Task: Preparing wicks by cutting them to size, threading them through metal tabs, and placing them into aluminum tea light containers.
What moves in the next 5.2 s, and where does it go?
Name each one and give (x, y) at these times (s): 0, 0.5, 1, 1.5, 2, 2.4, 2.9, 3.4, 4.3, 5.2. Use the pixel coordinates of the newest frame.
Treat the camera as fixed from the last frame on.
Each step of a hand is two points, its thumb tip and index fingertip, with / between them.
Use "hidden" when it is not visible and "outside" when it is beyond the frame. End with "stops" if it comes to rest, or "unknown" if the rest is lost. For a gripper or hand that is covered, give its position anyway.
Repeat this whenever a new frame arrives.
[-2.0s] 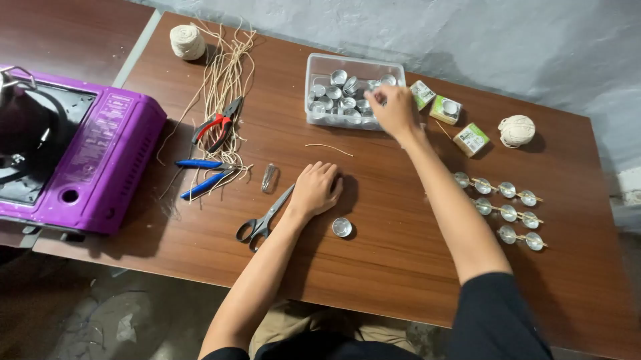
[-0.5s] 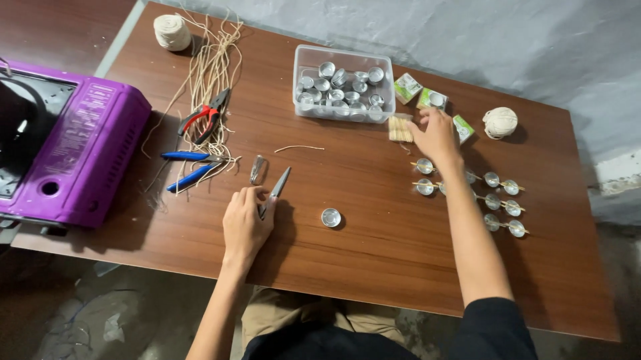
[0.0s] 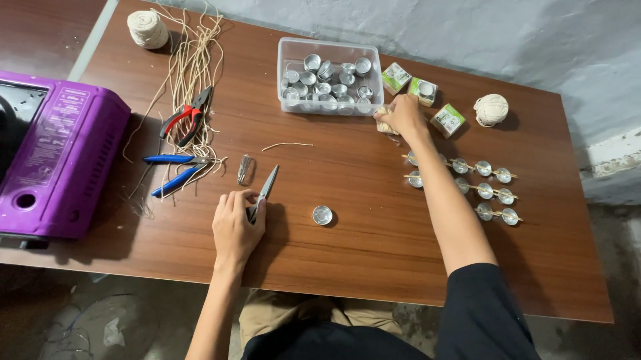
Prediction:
right hand: (376, 121)/(390, 113) (380, 111)/(394, 107) (386, 110)/(395, 104) (380, 107)/(393, 104) (394, 142)/(402, 136) (397, 137)/(405, 136) (410, 134)/(413, 136) (409, 134)/(408, 135) (406, 132)/(407, 132) (414, 139)/(414, 139)

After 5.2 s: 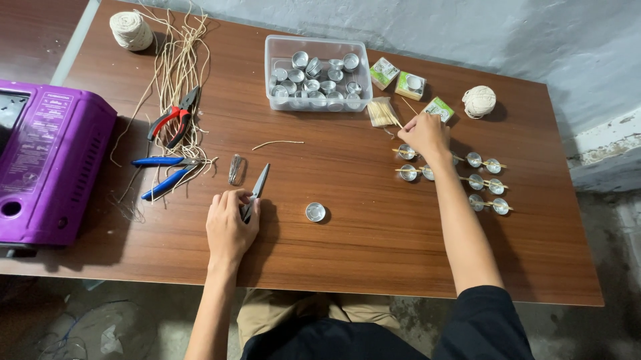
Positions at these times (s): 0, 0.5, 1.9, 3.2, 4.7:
wooden toothpick: (397, 121) (400, 127) (338, 139) stops
left hand: (255, 201)/(248, 196) (301, 174)/(298, 166) (337, 135)/(336, 132) stops
right hand: (403, 133)/(404, 133) (408, 137)/(408, 131) (397, 110)/(390, 93) (393, 126)/(393, 127) (374, 114)/(383, 106)

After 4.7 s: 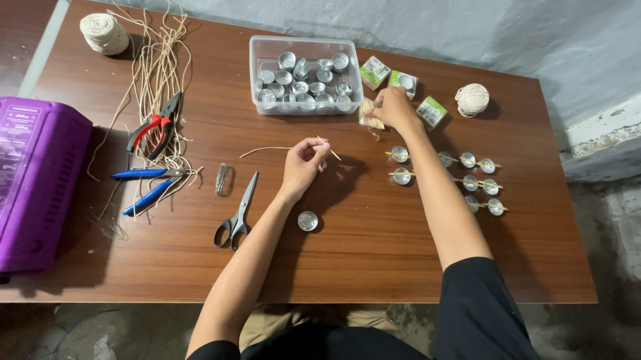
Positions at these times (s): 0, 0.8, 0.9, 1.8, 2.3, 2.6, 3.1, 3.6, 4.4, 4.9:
small clear packet of metal pieces: (223, 179) (223, 179) (223, 179) (223, 179) (223, 179) (223, 179) (222, 178) (293, 179) (326, 169) (324, 170)
wooden toothpick: (330, 149) (330, 150) (330, 150) (335, 154) (337, 156) (333, 156) (326, 174) (325, 179) stops
wooden toothpick: hidden (383, 124) (382, 124) (352, 145) (340, 156) (334, 154) (327, 172) (326, 176) stops
left hand: (329, 145)/(328, 142) (329, 145)/(329, 142) (328, 146)/(328, 142) (336, 152)/(333, 145) (339, 156)/(338, 150) (339, 158)/(336, 153) (225, 193)/(205, 178) (287, 192)/(289, 182) (328, 166)/(328, 156) (326, 168)/(318, 157)
right hand: (365, 118)/(374, 109) (386, 136)/(388, 138) (387, 134)/(387, 137) (364, 162)/(362, 159) (341, 172)/(345, 159) (338, 165)/(340, 163) (332, 175)/(331, 175) (311, 194)/(311, 159) (334, 167)/(332, 164) (335, 169)/(328, 166)

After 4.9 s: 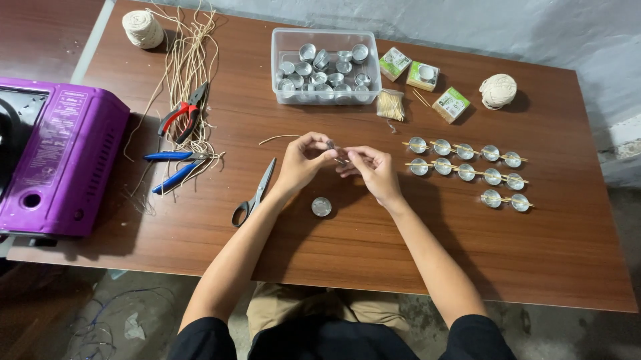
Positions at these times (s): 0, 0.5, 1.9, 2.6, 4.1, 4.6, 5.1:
small clear packet of metal pieces: (339, 155) (337, 157) (332, 155) (338, 157) (329, 158) (325, 154) (305, 146)
left hand: (341, 152)/(333, 142) (342, 153)/(339, 143) (330, 149)/(332, 148) (335, 157)/(348, 147) (328, 147)/(331, 140) (321, 144)/(322, 135) (295, 138)/(296, 128)
right hand: (349, 153)/(342, 150) (342, 164)/(342, 156) (364, 152)/(363, 150) (352, 154)/(350, 153) (345, 166)/(343, 162) (346, 164)/(344, 164) (346, 160)/(343, 165)

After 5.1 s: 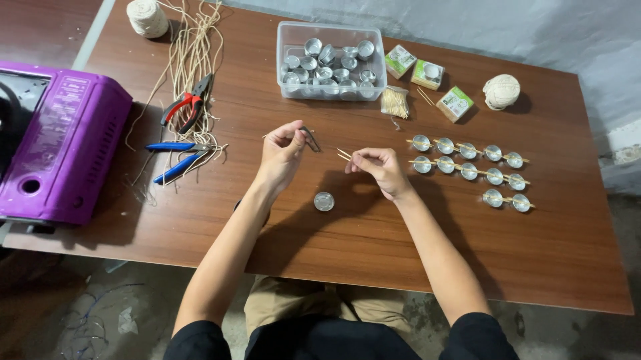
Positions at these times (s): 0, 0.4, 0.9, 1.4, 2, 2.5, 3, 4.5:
black-handled scissors: (238, 205) (238, 205) (262, 204) (285, 208) (309, 222) (307, 200) (307, 197) (327, 184)
small clear packet of metal pieces: (311, 140) (250, 141) (234, 144) (238, 148) (241, 152) (276, 171) (280, 173) (244, 162)
left hand: (301, 131)/(303, 121) (235, 136)/(235, 125) (216, 143)/(215, 131) (221, 147)/(219, 136) (220, 152)/(218, 141) (262, 167)/(264, 163) (267, 170)/(269, 164) (254, 165)/(254, 152)
right hand: (352, 155)/(349, 160) (303, 186)/(304, 186) (275, 221)/(276, 209) (305, 224)/(306, 210) (319, 249)/(309, 221) (308, 216)/(302, 211) (302, 212)/(300, 210) (320, 196)/(312, 184)

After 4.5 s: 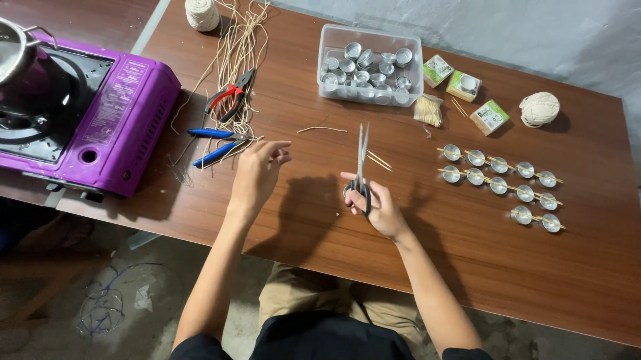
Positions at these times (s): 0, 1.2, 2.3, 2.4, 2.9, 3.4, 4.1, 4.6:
black-handled scissors: (361, 180) (353, 186) (259, 184) (266, 182) (272, 181) (273, 198) stops
small clear packet of metal pieces: (279, 153) (305, 179) stops
left hand: (289, 157)/(291, 144) (297, 191)/(296, 187) (272, 203)/(255, 178) (275, 203)/(261, 182) (278, 200)/(266, 179) (306, 142)/(299, 134) (314, 106)/(310, 103) (313, 110)/(307, 109)
right hand: (350, 192)/(342, 181) (335, 210)/(337, 206) (375, 166)/(380, 155) (379, 167)/(380, 159) (378, 163)/(380, 162) (381, 168)/(386, 167) (384, 170)/(388, 166) (381, 165)/(384, 162)

